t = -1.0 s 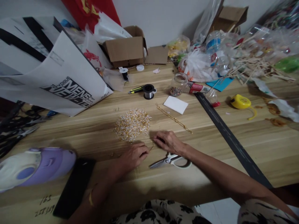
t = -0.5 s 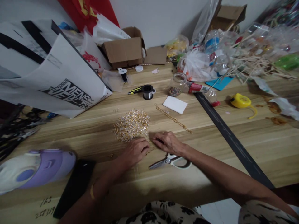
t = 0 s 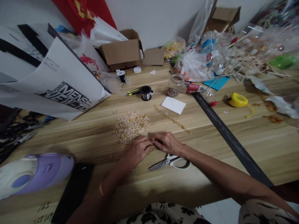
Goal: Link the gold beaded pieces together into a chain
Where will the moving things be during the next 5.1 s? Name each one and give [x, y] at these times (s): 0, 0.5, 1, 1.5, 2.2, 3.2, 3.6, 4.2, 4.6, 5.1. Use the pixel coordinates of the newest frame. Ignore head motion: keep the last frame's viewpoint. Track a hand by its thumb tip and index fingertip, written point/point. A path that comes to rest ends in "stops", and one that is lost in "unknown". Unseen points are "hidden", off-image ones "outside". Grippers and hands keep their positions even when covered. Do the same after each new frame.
left hand: [153, 146]/[153, 147] [152, 146]/[152, 148] [148, 144]/[151, 145] [147, 143]/[150, 144] [149, 143]/[151, 145] [147, 142]/[149, 143] [146, 142]/[149, 143] [146, 142]/[150, 142] stops

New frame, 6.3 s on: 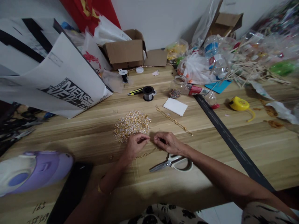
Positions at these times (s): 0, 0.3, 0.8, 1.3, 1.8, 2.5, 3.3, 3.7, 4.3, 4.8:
left hand: [149, 141]/[150, 140] [150, 141]/[151, 139] [150, 141]/[152, 139] [150, 141]/[153, 140] [151, 142]/[154, 141] [151, 142]/[155, 142] [150, 141]/[153, 140] [151, 141]/[153, 141] [152, 142]/[155, 142] [152, 143]/[155, 143]

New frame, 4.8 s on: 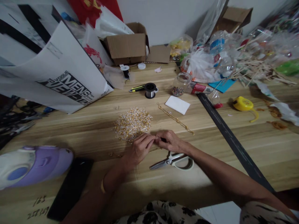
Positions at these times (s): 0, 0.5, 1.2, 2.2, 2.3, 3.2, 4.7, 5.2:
right hand: [158, 142]/[160, 145] [157, 142]/[158, 144] [156, 140]/[160, 145] [157, 144]/[157, 144] [157, 143]/[156, 144] [155, 145]/[157, 144] [157, 136]/[157, 138] [157, 135]/[158, 137]

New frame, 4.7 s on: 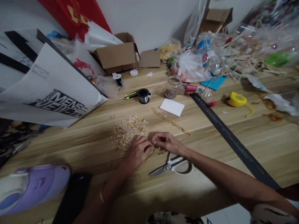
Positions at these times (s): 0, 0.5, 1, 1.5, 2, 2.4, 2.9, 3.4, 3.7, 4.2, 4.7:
gold beaded chain strand: [152, 152] [151, 154] [148, 157] stops
left hand: [152, 147]/[153, 148] [151, 144]/[152, 146] [148, 144]/[148, 143] [150, 145]/[149, 141] [151, 144]/[149, 141] [150, 145]/[150, 141] [149, 144]/[149, 142] [148, 145]/[150, 143] [148, 145]/[150, 142] stops

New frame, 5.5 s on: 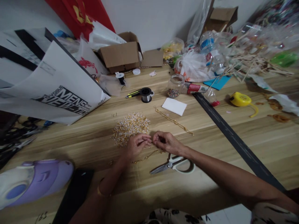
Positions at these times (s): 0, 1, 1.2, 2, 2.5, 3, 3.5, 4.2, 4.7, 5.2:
left hand: [149, 143]/[151, 138] [150, 141]/[151, 140] [149, 140]/[150, 141] [152, 143]/[151, 142] [151, 140]/[149, 142] [152, 142]/[151, 143] [152, 141]/[151, 143] [151, 140]/[149, 143] [127, 128]/[129, 128] [97, 136]/[99, 136]

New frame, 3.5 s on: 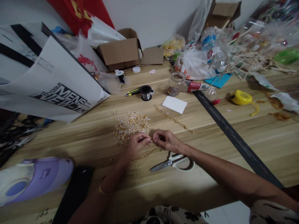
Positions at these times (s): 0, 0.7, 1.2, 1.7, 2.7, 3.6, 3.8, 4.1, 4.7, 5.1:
left hand: [152, 139]/[151, 141] [151, 138]/[149, 141] [127, 126]/[128, 126] [96, 134]/[99, 134] [153, 144]/[151, 141] [150, 142]/[150, 140] [150, 141]/[151, 140] stops

